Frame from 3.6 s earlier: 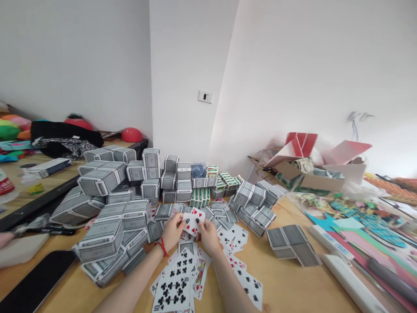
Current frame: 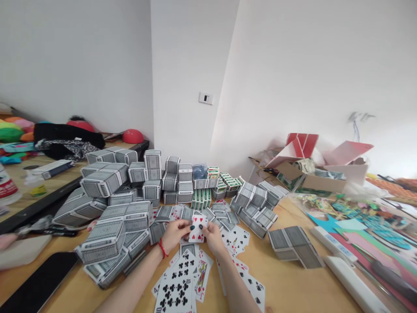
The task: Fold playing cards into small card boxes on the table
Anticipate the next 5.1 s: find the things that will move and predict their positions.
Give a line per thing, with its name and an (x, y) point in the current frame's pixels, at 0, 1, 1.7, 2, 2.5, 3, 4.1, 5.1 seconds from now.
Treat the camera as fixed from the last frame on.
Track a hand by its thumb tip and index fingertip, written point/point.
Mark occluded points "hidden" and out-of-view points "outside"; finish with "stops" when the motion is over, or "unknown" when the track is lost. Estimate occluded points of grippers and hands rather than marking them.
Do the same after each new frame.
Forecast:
left hand: (194, 227)/(194, 226) (189, 224)/(186, 229) (186, 222)/(188, 227) (186, 221)/(187, 228) (189, 223)/(189, 225) (185, 223)/(187, 223) (189, 225)/(189, 231) (189, 223)/(189, 228)

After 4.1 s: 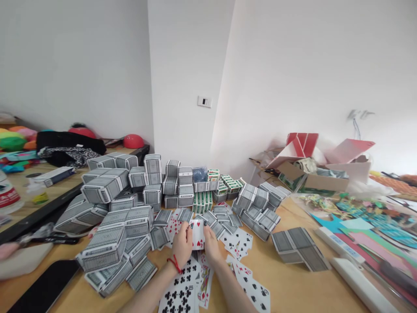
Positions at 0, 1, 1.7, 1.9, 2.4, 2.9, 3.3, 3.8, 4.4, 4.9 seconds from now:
pair of playing cards with red hearts face: (197, 234) (195, 233) (197, 235) (197, 235) (198, 236) (197, 237) (193, 238) (195, 244) (196, 241) (198, 234)
left hand: (190, 230)/(190, 235) (190, 227)/(190, 232) (190, 229)/(194, 222) (191, 230)/(195, 225) (193, 229)/(196, 230) (192, 230)/(197, 225) (188, 229)/(193, 229) (190, 234)/(195, 235) (196, 228)/(193, 234) (193, 228)/(186, 234)

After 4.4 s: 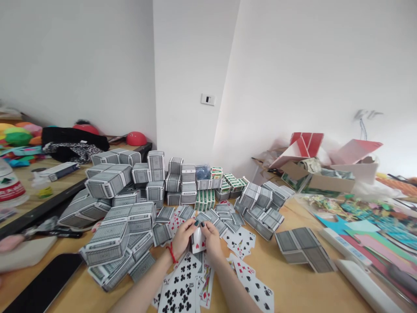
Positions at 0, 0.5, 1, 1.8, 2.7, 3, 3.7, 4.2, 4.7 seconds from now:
pair of playing cards with red hearts face: (199, 238) (201, 231) (201, 227) (197, 233) (200, 231) (199, 233) (198, 234) (195, 231) (202, 231)
left hand: (199, 226)/(195, 231) (196, 225)/(189, 230) (200, 228)/(198, 232) (195, 224)/(196, 226) (194, 226)/(199, 224) (193, 227)/(197, 229) (198, 225)/(196, 232) (191, 222)/(194, 226) (195, 225)/(200, 222)

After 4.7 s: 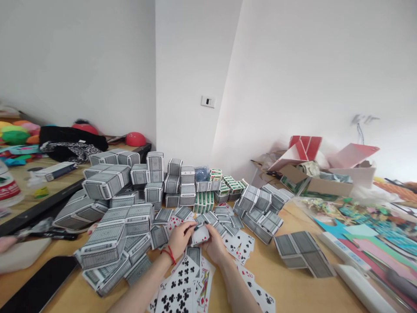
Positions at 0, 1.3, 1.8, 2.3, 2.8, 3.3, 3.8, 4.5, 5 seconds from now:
left hand: (194, 228)/(198, 225) (195, 239)/(197, 241) (195, 238)/(199, 219) (195, 240)/(202, 219) (194, 239)/(201, 218) (201, 242)/(203, 218) (195, 226)/(197, 227) (199, 232)/(196, 225) (201, 239)/(202, 221)
right hand: (205, 224)/(201, 228) (204, 223)/(200, 220) (204, 223)/(204, 219) (202, 225)/(206, 219) (199, 227)/(200, 222) (200, 226)/(201, 219) (193, 236)/(204, 214) (206, 224)/(205, 216) (204, 226)/(202, 217)

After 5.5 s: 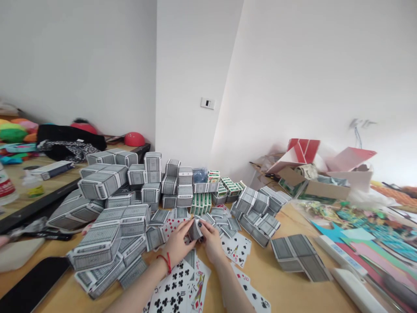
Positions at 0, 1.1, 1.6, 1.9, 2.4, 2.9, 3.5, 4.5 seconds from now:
pair of playing cards with red hearts face: (196, 229) (193, 229) (187, 233) (188, 232) (190, 234) (201, 220) (196, 222) hidden
pair of playing cards with red diamonds face: hidden hidden hidden hidden hidden (190, 238) (188, 236) (197, 224)
left hand: (194, 240)/(196, 220) (192, 232)/(192, 219) (188, 221)/(186, 231) (186, 222)/(182, 233) (188, 227)/(186, 236) (183, 226)/(183, 236) (178, 230)/(181, 230) (178, 228)/(179, 220)
right hand: (201, 225)/(198, 221) (199, 226)/(197, 233) (192, 233)/(193, 237) (193, 234)/(193, 237) (196, 229)/(196, 236) (205, 223)/(203, 229) (195, 228)/(194, 230) (197, 226)/(197, 225)

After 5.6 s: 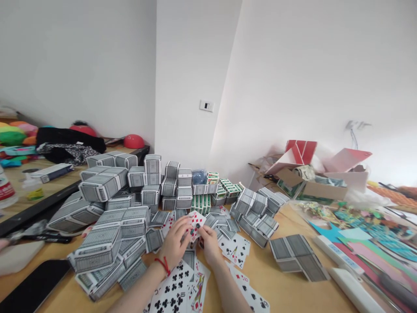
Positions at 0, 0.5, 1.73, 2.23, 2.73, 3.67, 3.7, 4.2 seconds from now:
pair of playing cards with red diamonds face: (195, 225) (191, 232) (191, 228) (190, 228) (192, 230) (195, 231) stops
left hand: (188, 233)/(193, 226) (186, 228)/(183, 234) (185, 227)/(183, 232) (184, 226)/(183, 233) (186, 228)/(184, 236) (190, 227)/(194, 227) stops
right hand: (198, 227)/(200, 236) (197, 229)/(200, 236) (197, 226)/(193, 233) (193, 231)/(191, 232) (197, 227)/(195, 230) stops

